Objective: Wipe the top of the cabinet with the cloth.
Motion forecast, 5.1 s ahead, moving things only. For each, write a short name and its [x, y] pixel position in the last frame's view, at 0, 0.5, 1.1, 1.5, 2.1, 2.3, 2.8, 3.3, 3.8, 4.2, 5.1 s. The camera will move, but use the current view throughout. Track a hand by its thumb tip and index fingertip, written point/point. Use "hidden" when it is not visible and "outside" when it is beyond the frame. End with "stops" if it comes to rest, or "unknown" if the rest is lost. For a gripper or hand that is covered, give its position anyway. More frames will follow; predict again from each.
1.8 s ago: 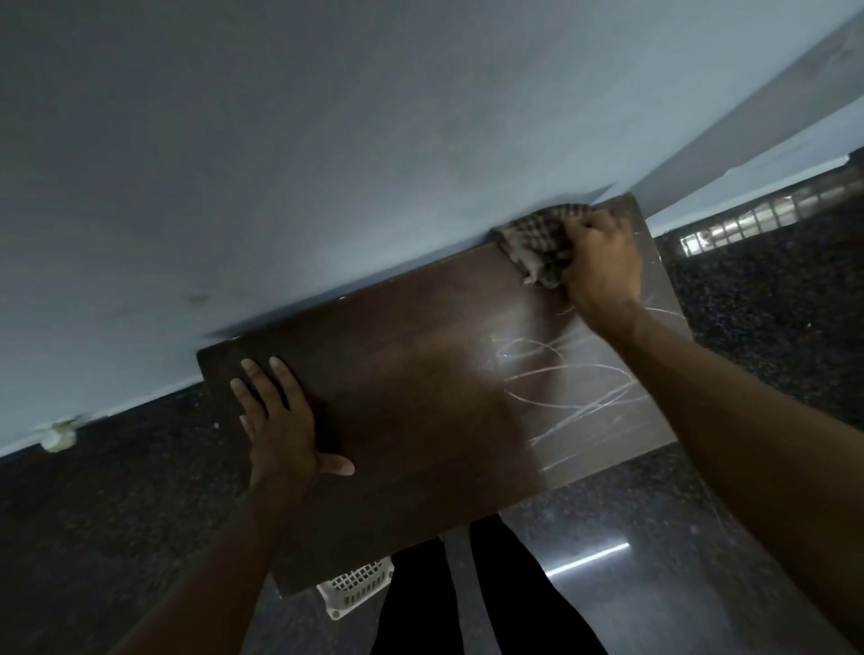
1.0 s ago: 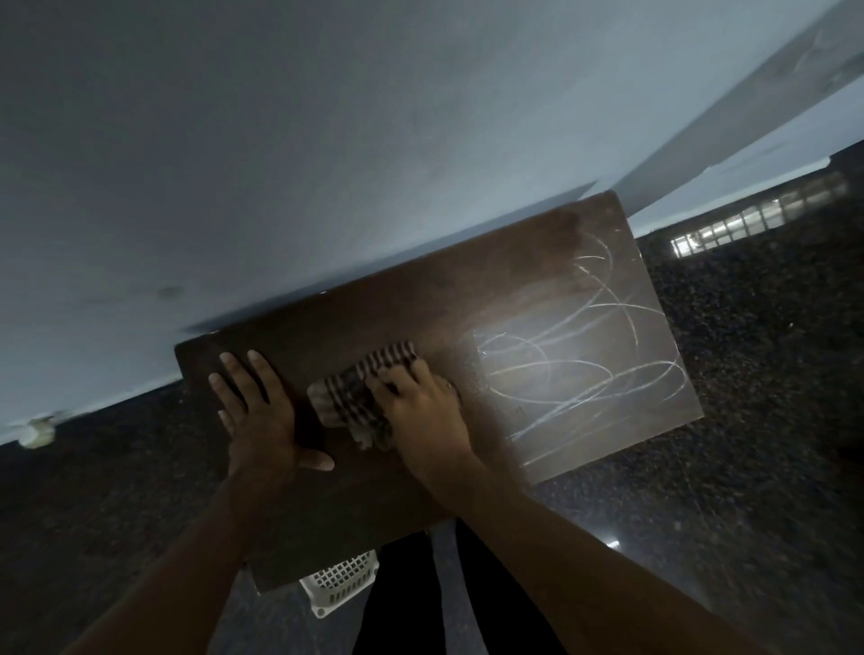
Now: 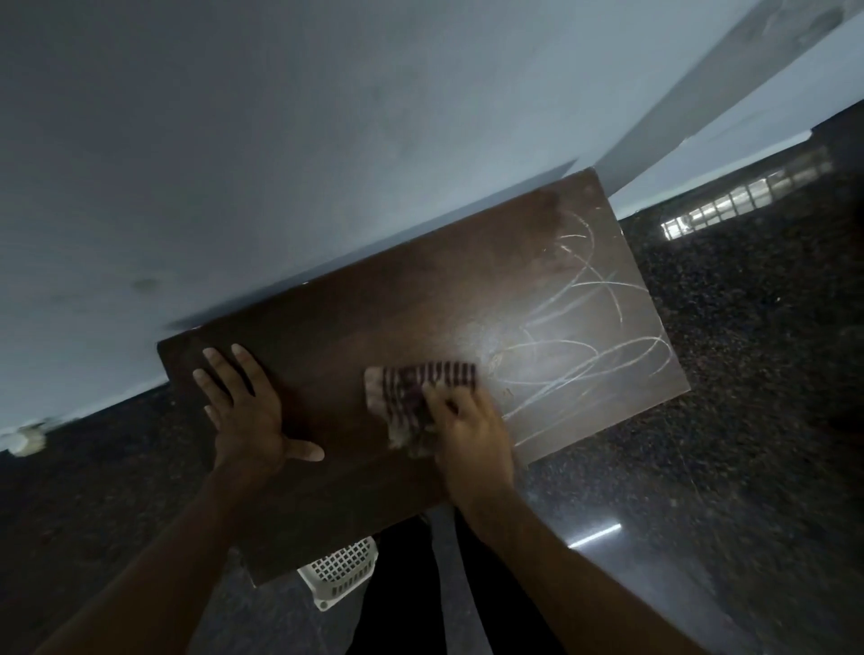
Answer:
checked cleaning cloth: [412, 398] [459, 287] [336, 447] [366, 333] [176, 415] [229, 449] [256, 415] [428, 346] [393, 452] [508, 332] [469, 453]
left hand: [331, 462]/[240, 349] [330, 461]/[238, 349] [313, 456]/[233, 355] [230, 425]/[199, 370] [94, 433]/[105, 368] [113, 404]/[126, 365] [225, 380]/[232, 330] [292, 380]/[288, 321] [327, 433]/[299, 321] [374, 437]/[321, 309] [378, 436]/[328, 313]
right hand: [437, 451]/[430, 393] [488, 293]/[479, 261] [370, 506]/[350, 447] [403, 347]/[384, 309] [178, 450]/[170, 424] [264, 467]/[240, 421] [276, 447]/[263, 396] [462, 367]/[447, 327] [429, 492]/[413, 440] [532, 347]/[528, 328] [512, 492]/[493, 440]

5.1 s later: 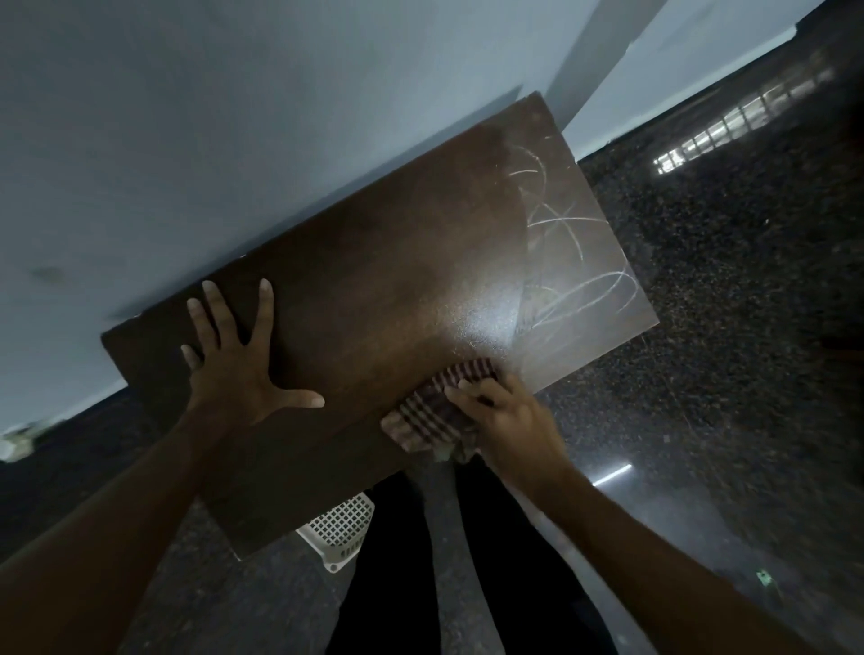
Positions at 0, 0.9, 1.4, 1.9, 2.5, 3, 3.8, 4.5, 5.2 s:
checked cleaning cloth: [435, 411] [444, 397] [593, 297] [552, 351] [474, 359] [563, 237] [525, 196] [554, 195] [528, 188]
left hand: [333, 404]/[269, 284] [333, 403]/[269, 283] [335, 403]/[272, 281] [338, 404]/[272, 279] [422, 354]/[364, 231] [420, 342]/[387, 218] stops
right hand: [482, 444]/[457, 395] [489, 435]/[469, 383] [613, 342]/[617, 302] [589, 378]/[582, 331] [499, 413]/[496, 353] [589, 282]/[590, 232] [552, 229]/[559, 189] [599, 220]/[591, 179] [570, 202]/[563, 166]

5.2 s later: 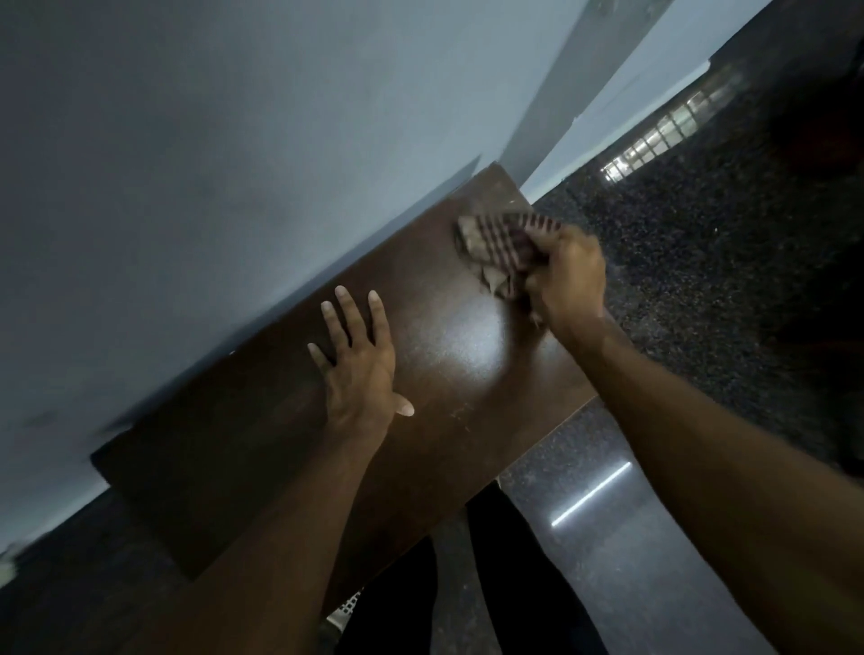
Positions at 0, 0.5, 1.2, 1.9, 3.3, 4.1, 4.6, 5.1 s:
checked cleaning cloth: [499, 251] [439, 301] [432, 241] [589, 309] [624, 343] [570, 378] [439, 451] [363, 433]
left hand: [411, 408]/[370, 294] [411, 413]/[368, 295] [414, 410]/[371, 293] [416, 414]/[373, 294] [416, 415]/[372, 295] [412, 414]/[368, 297] [321, 466]/[275, 416] [213, 539]/[174, 505]
right hand: [541, 261]/[528, 228] [466, 317]/[447, 276] [456, 262]/[443, 213] [618, 322]/[608, 311] [637, 354]/[647, 345] [577, 392]/[600, 386] [432, 476]/[438, 461] [403, 436]/[376, 401]

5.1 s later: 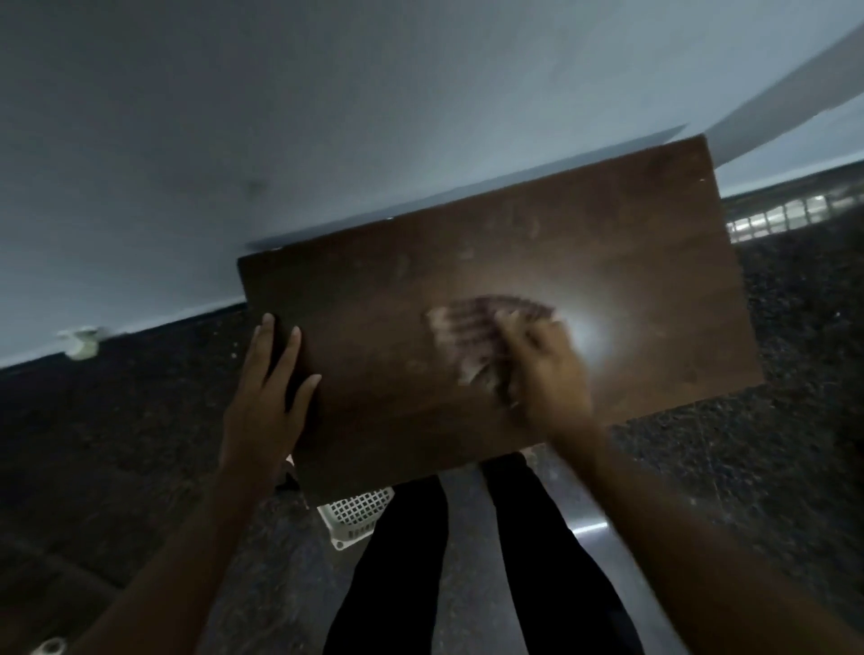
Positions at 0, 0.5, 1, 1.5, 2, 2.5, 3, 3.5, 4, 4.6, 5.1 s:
checked cleaning cloth: [479, 338] [410, 263] [386, 328] [297, 263] [343, 249] [255, 271] [295, 346] [347, 391] [506, 210] [381, 438] [654, 342]
left hand: [313, 375]/[291, 331] [256, 361]/[238, 328] [267, 339]/[259, 298] [207, 333]/[202, 291] [206, 307]/[199, 267] [163, 318]/[168, 275] [260, 278]/[269, 247] [317, 322]/[284, 255] [290, 290]/[287, 258] [337, 318]/[287, 256] [362, 398]/[315, 342]
right hand: [517, 354]/[504, 314] [428, 293]/[433, 242] [416, 354]/[405, 296] [306, 282]/[310, 230] [366, 261]/[366, 224] [267, 280]/[267, 248] [251, 394]/[248, 362] [376, 409]/[356, 366] [498, 238]/[517, 195] [416, 459]/[395, 410] [668, 388]/[669, 334]

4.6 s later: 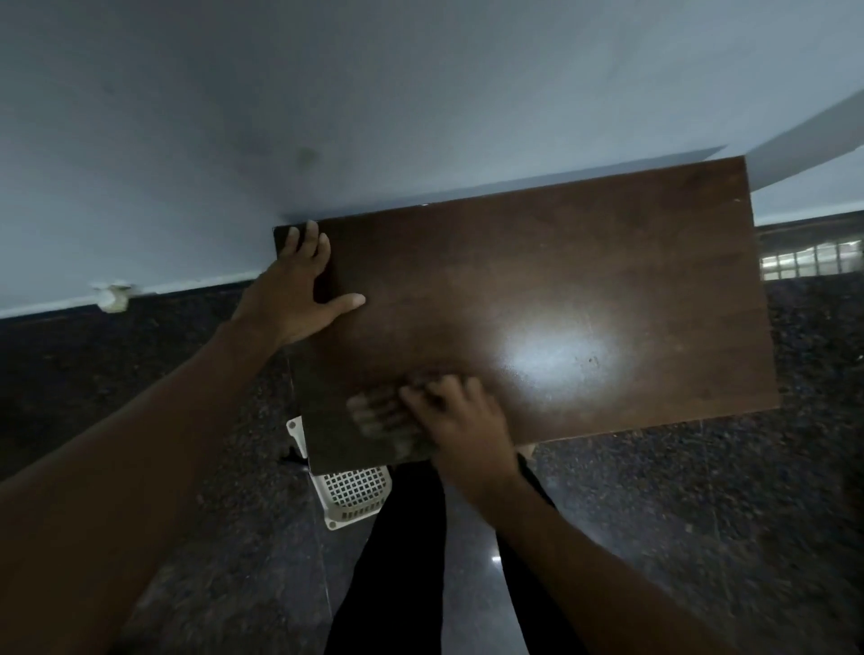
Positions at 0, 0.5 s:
checked cleaning cloth: [391, 416] [671, 355]
left hand: [364, 295]/[322, 231] [378, 375]/[339, 316]
right hand: [423, 440]/[408, 390] [680, 402]/[688, 349]

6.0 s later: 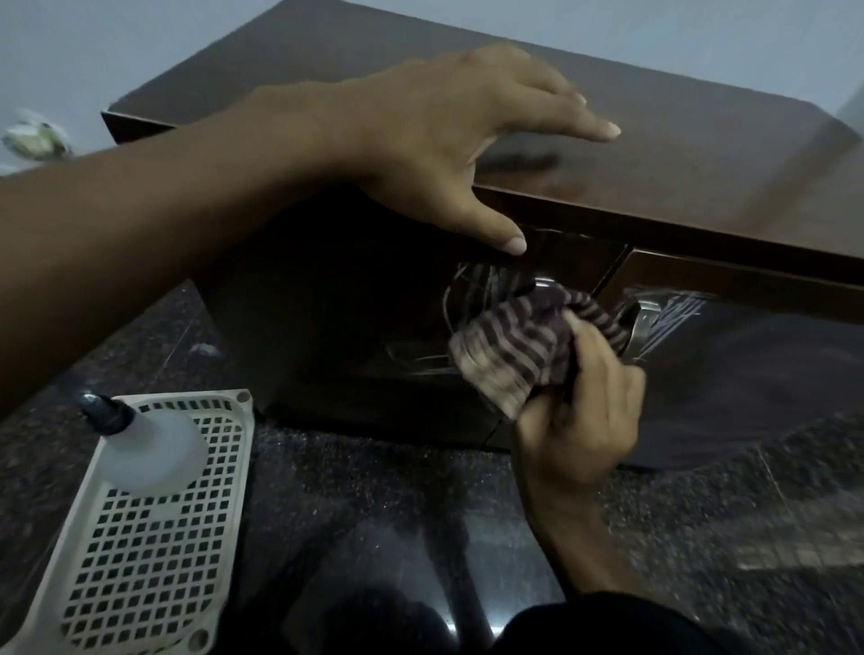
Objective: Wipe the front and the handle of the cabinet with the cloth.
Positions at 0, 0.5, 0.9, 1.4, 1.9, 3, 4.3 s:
checked cleaning cloth: hidden hidden hidden [516, 335] [529, 360] [483, 390] [448, 299]

